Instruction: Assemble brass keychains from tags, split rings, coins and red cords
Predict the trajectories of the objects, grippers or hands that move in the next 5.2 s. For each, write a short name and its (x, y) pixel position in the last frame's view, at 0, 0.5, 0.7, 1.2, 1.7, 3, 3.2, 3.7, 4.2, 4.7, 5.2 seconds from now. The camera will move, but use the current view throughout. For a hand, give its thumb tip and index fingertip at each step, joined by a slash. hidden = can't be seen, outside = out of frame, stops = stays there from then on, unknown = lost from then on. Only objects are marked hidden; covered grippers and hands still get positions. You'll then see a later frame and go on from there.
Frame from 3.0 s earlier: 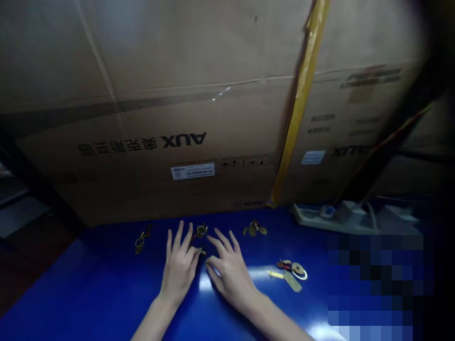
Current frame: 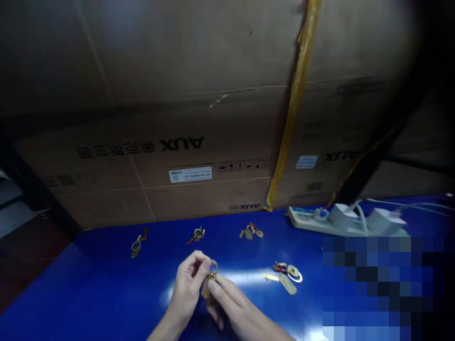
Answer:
brass keychain with coin and red cord: (210, 286) (174, 274) (163, 295) (147, 303) (131, 312) stops
brass keychain with coin and red cord: (286, 277) (284, 277) (270, 281) (235, 289) (242, 289) (223, 285) (219, 291) (209, 280) (209, 283) (209, 280) (212, 278)
left hand: (211, 259)/(211, 270) (181, 258)/(177, 266) (168, 296)/(169, 290) (161, 294)/(164, 284) (235, 283)/(235, 276) (215, 277)/(219, 274) (210, 271)/(214, 269) (209, 264)/(211, 256) (201, 255)/(206, 250) (202, 260)/(204, 262) (207, 263)/(210, 265)
right hand: (211, 278)/(204, 294) (276, 260)/(271, 254) unknown

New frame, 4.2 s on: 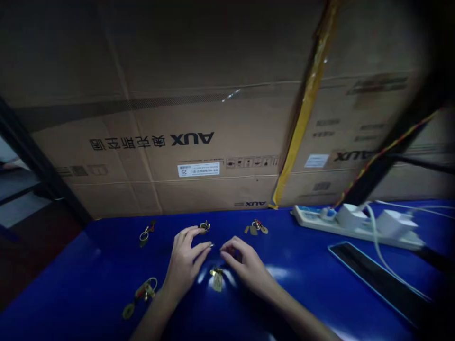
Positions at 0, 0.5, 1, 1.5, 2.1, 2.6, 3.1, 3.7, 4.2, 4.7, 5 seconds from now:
brass keychain with coin and red cord: (217, 273) (215, 271) (218, 269) (220, 268) (219, 268) (217, 267) (220, 266) (218, 263) (210, 258) (218, 261) (217, 259)
left hand: (207, 248)/(213, 243) (208, 252)/(209, 255) (213, 256)/(216, 258) (214, 257)/(217, 261) (214, 255)/(215, 259) (210, 252)/(213, 255) (217, 256)/(218, 260) (213, 253)/(215, 255) (205, 246)/(208, 247) (212, 254)/(217, 256) (211, 252)/(215, 253)
right hand: (221, 252)/(221, 255) (220, 265)/(221, 268) (227, 253)/(223, 254) (226, 252)/(224, 251) (227, 255)/(225, 252) (227, 264)/(225, 266) (229, 254)/(226, 254) (230, 254)/(225, 253) (218, 260)/(215, 261) (224, 247)/(221, 249) (229, 243)/(223, 242)

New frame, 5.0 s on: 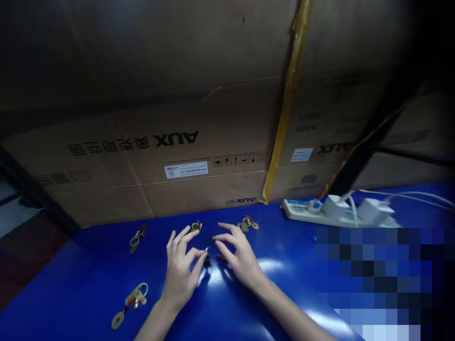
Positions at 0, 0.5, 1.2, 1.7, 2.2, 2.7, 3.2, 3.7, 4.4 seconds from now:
left hand: (201, 252)/(206, 253) (202, 252)/(206, 254) (207, 259)/(210, 264) (212, 262)/(212, 266) (211, 261)/(212, 265) (211, 261)/(214, 264) (211, 262)/(214, 265) (213, 264)/(214, 268) (208, 252)/(210, 256)
right hand: (220, 241)/(214, 240) (218, 249)/(216, 251) (215, 251)/(216, 258) (215, 250)/(214, 258) (216, 247)/(218, 253) (216, 253)/(215, 255) (218, 251)/(216, 253) (216, 250)/(216, 253) (211, 256)/(204, 259)

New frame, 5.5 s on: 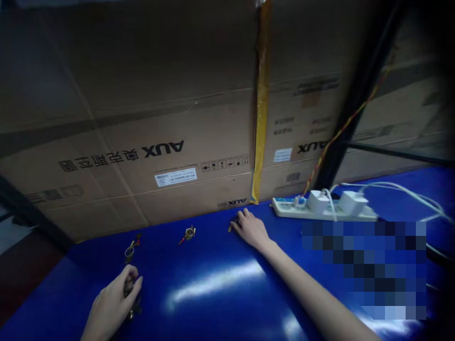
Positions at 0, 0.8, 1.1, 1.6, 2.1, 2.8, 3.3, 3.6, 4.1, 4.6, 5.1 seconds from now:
brass keychain with coin and red cord: (129, 283) (119, 303) stops
brass keychain with coin and red cord: (234, 225) (223, 290) (225, 285) (226, 284) (226, 286) (212, 281) (206, 288) (209, 286) (209, 279) (210, 276) (206, 276)
left hand: (144, 277)/(139, 282) (215, 303)/(216, 292) (213, 292)/(215, 288) (220, 286)/(223, 274) (227, 286)/(227, 276) (213, 269)/(215, 268) (197, 254)/(199, 258) (205, 263)/(208, 264) (204, 266)/(210, 267) (202, 264)/(208, 264) (198, 262)/(203, 263)
right hand: (234, 221)/(237, 217) (225, 273)/(217, 266) (229, 267)/(227, 272) (237, 271)/(232, 274) (243, 275)/(238, 276) (216, 256)/(217, 262) (233, 269)/(235, 269) (237, 276)/(235, 283) (214, 259)/(211, 259) (212, 258)/(208, 259) (217, 279)/(209, 278)

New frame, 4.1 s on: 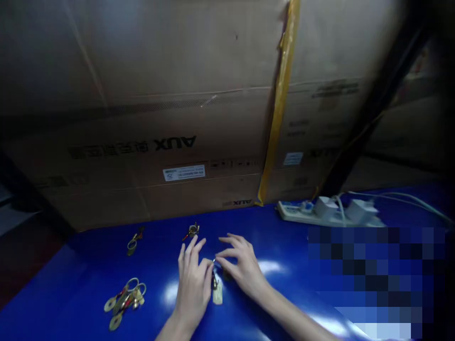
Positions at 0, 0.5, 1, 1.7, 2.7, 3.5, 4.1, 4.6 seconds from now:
brass keychain with coin and red cord: (216, 278) (216, 275) (214, 275) (214, 274) (218, 271) stops
right hand: (218, 257)/(215, 257) (216, 257)/(211, 257) (222, 278)/(214, 277) (219, 277)/(218, 276) (223, 252)/(219, 252) (221, 256)/(220, 258) (210, 303)/(207, 301) (220, 259)/(219, 265)

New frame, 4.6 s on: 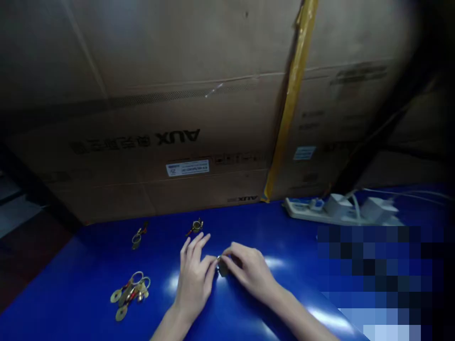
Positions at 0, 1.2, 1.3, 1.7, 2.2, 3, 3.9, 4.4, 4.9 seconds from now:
brass keychain with coin and red cord: (222, 265) (218, 259) (219, 259) (224, 265) (226, 266) (222, 264) (130, 274) (143, 272) (143, 272)
brass ring, tags and red cord set: (196, 226) (196, 226) (196, 226) (196, 226) (196, 226) (196, 226) (196, 226) (200, 224) (233, 268)
left hand: (212, 259)/(218, 259) (206, 252)/(211, 254) (206, 253)/(212, 255) (215, 261)/(221, 259) (219, 265)/(227, 264) (222, 258)/(223, 268) (145, 267)/(137, 279) (203, 222)/(199, 218) (224, 269)/(226, 267)
right hand: (225, 257)/(223, 262) (241, 256)/(235, 257) (238, 255)/(235, 258) (226, 255)/(225, 261) (230, 257)/(220, 248) (225, 267)/(224, 280) (212, 284)/(217, 300) (217, 290)/(217, 296) (235, 270)/(231, 264)

